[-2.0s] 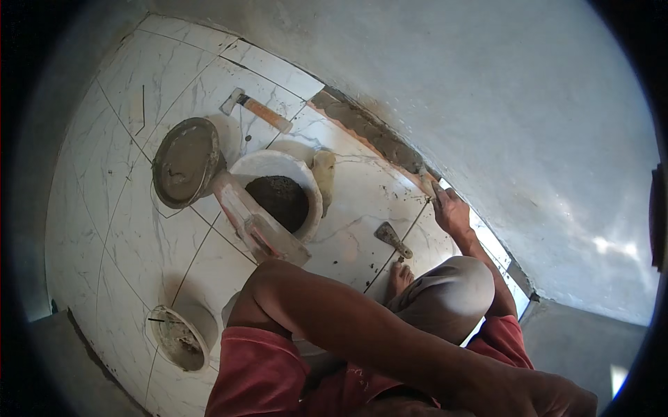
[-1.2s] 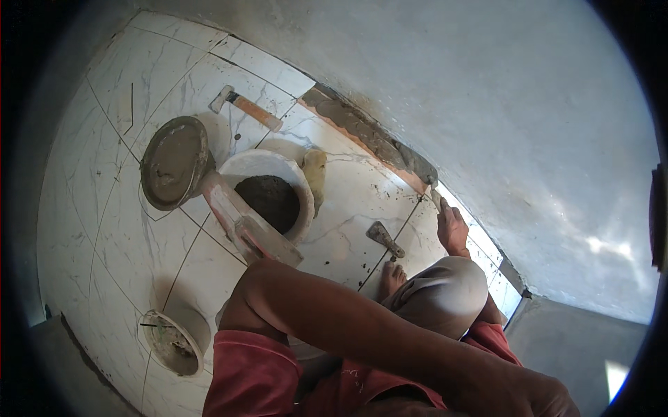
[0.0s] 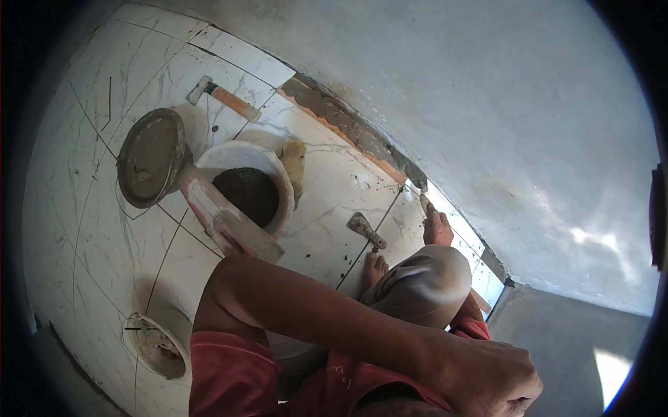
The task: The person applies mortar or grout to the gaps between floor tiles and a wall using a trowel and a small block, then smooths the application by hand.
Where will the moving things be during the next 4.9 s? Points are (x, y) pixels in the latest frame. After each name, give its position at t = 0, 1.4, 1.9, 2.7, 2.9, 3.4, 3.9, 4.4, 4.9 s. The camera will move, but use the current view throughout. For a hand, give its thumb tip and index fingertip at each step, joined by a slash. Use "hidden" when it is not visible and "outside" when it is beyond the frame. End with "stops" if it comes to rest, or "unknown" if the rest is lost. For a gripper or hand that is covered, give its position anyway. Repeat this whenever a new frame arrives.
pointed mortar trowel with wooden handle: (421, 183) (414, 177) (415, 163) (415, 161) (419, 166) (395, 144) (422, 159) (427, 180) (394, 168)
left hand: outside (469, 308)/(469, 303) (470, 309)/(468, 302) (467, 309)/(467, 303) (469, 306)/(469, 302) (472, 311)/(468, 306) (470, 304)/(464, 301) (467, 301)/(463, 298) (471, 305)/(470, 298)
right hand: (428, 219)/(432, 208) (425, 211)/(429, 193) (429, 199)/(431, 184) (450, 195)/(443, 183) (458, 203)/(456, 197) (439, 166)/(428, 156) (458, 186)/(451, 174) (447, 215)/(448, 201) (426, 197)/(420, 185)

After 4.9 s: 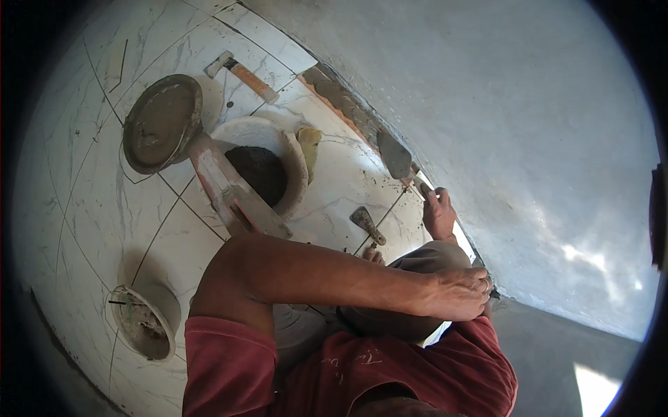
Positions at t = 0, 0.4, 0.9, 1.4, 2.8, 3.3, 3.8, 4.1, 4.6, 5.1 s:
pointed mortar trowel with wooden handle: (402, 167) (390, 161) (397, 172) (421, 188) (434, 189) (425, 194) (424, 196) (425, 196) (431, 190) (437, 185)
right hand: (428, 199)/(425, 186) (417, 193)/(412, 180) (421, 204)/(417, 194) (433, 226)/(436, 212) (443, 219)/(446, 215) (434, 222)/(434, 218) (428, 225)/(428, 221) (430, 226)/(431, 222) (452, 226)/(450, 210) (456, 219)/(452, 203)

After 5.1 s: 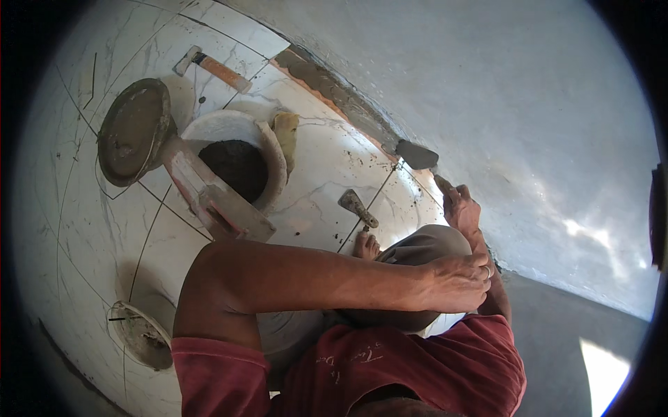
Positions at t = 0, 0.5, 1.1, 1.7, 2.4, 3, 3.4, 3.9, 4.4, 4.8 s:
pointed mortar trowel with wooden handle: (426, 162) (424, 160) (261, 84) (143, 137) stops
long narrow white marble-pattern tile: (338, 98) (338, 98) (338, 98) (338, 98) (324, 112) (316, 120) (313, 115) (320, 117) (325, 113) (326, 116)
left hand: (471, 292)/(469, 286) (470, 286)/(467, 277) (537, 337)/(543, 323) unknown
right hand: (449, 196)/(444, 179) (443, 195)/(445, 183) (342, 108)/(335, 96) (260, 65)/(265, 61) (388, 170)/(398, 158) (392, 171)/(396, 162) (396, 165)/(398, 160) (399, 166)/(398, 163) (404, 158)/(401, 159) (402, 153)/(399, 155)

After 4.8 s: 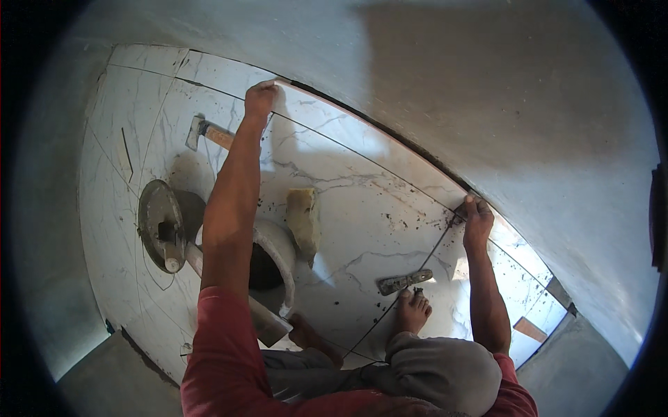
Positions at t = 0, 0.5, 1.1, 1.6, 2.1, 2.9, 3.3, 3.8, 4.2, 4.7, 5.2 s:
long narrow white marble-pattern tile: (378, 144) (372, 138) (384, 143) (382, 144) (368, 149) (306, 182) stops
hatchet-style hammer with wooden handle: (217, 134) (217, 134) (217, 134) (217, 134) (217, 134) (313, 177) (430, 244) (462, 208) (351, 138) (348, 134) (362, 144)
left hand: (275, 86)/(276, 82) (275, 85)/(279, 81) (281, 83)/(286, 79) (296, 87)/(295, 82) (263, 109)/(261, 102) (309, 191)/(309, 145) (381, 202)/(402, 175) (402, 169)/(404, 132) (414, 155)/(410, 127) (400, 129)/(399, 120) (415, 148)/(406, 119)
right hand: (468, 195)/(465, 195) (470, 190)/(466, 195) (472, 192)/(469, 194) (469, 195)/(473, 191) (466, 203)/(467, 195) (405, 217)/(406, 192) (466, 268)/(452, 268) (487, 261)/(498, 218) (381, 168)/(381, 134) (374, 151)/(380, 127) (388, 160)/(393, 135)

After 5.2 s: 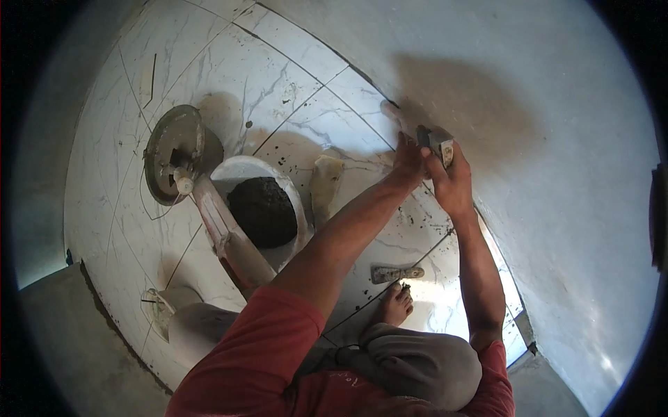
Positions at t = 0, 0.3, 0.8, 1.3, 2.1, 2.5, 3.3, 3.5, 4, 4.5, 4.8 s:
hatchet-style hammer with wooden handle: (420, 132) (449, 145) (416, 115) (412, 113) (423, 118) (448, 152) (484, 188) (487, 187) (497, 202) (497, 206) (486, 217)
left hand: (439, 159)/(437, 132) (421, 169)/(430, 144) (417, 154)/(417, 137) (407, 164)/(403, 142) (404, 163)/(401, 142) (401, 165)/(402, 143) (410, 168)/(418, 153) stops
right hand: (429, 154)/(436, 137) (455, 173)/(463, 151) (434, 121)/(436, 113) (422, 105)/(435, 96) (437, 119)/(453, 106) (464, 153)/(477, 135) (493, 192)/(508, 170) (496, 198)/(512, 176) (505, 212)/(521, 194) (503, 217)/(519, 201) (497, 220)/(513, 205)

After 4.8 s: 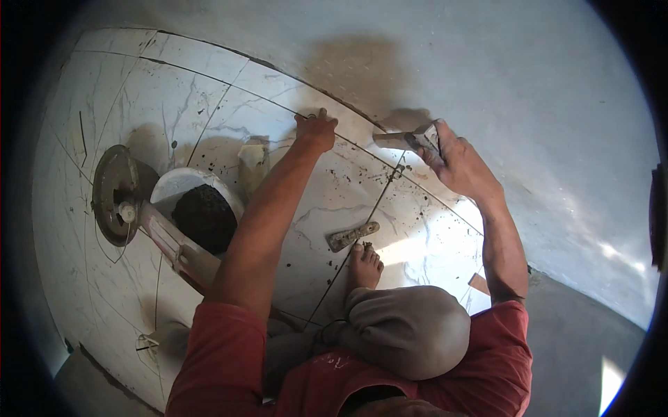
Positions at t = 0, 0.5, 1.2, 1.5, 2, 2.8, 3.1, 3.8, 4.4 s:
hatchet-style hammer with wooden handle: (405, 141) (416, 135) (413, 137) (406, 134) (401, 130) (384, 115) (373, 113) (379, 113) (337, 92)
left hand: (328, 133)/(333, 116) (228, 13)/outside unknown
right hand: (422, 144)/(434, 125) (432, 138)/(444, 137) (427, 134)/(437, 130) (421, 131)/(434, 128) (418, 128)/(430, 125) (402, 109)/(418, 104) (389, 108)/(406, 97) (393, 106)/(410, 103) (350, 91)/(370, 78)

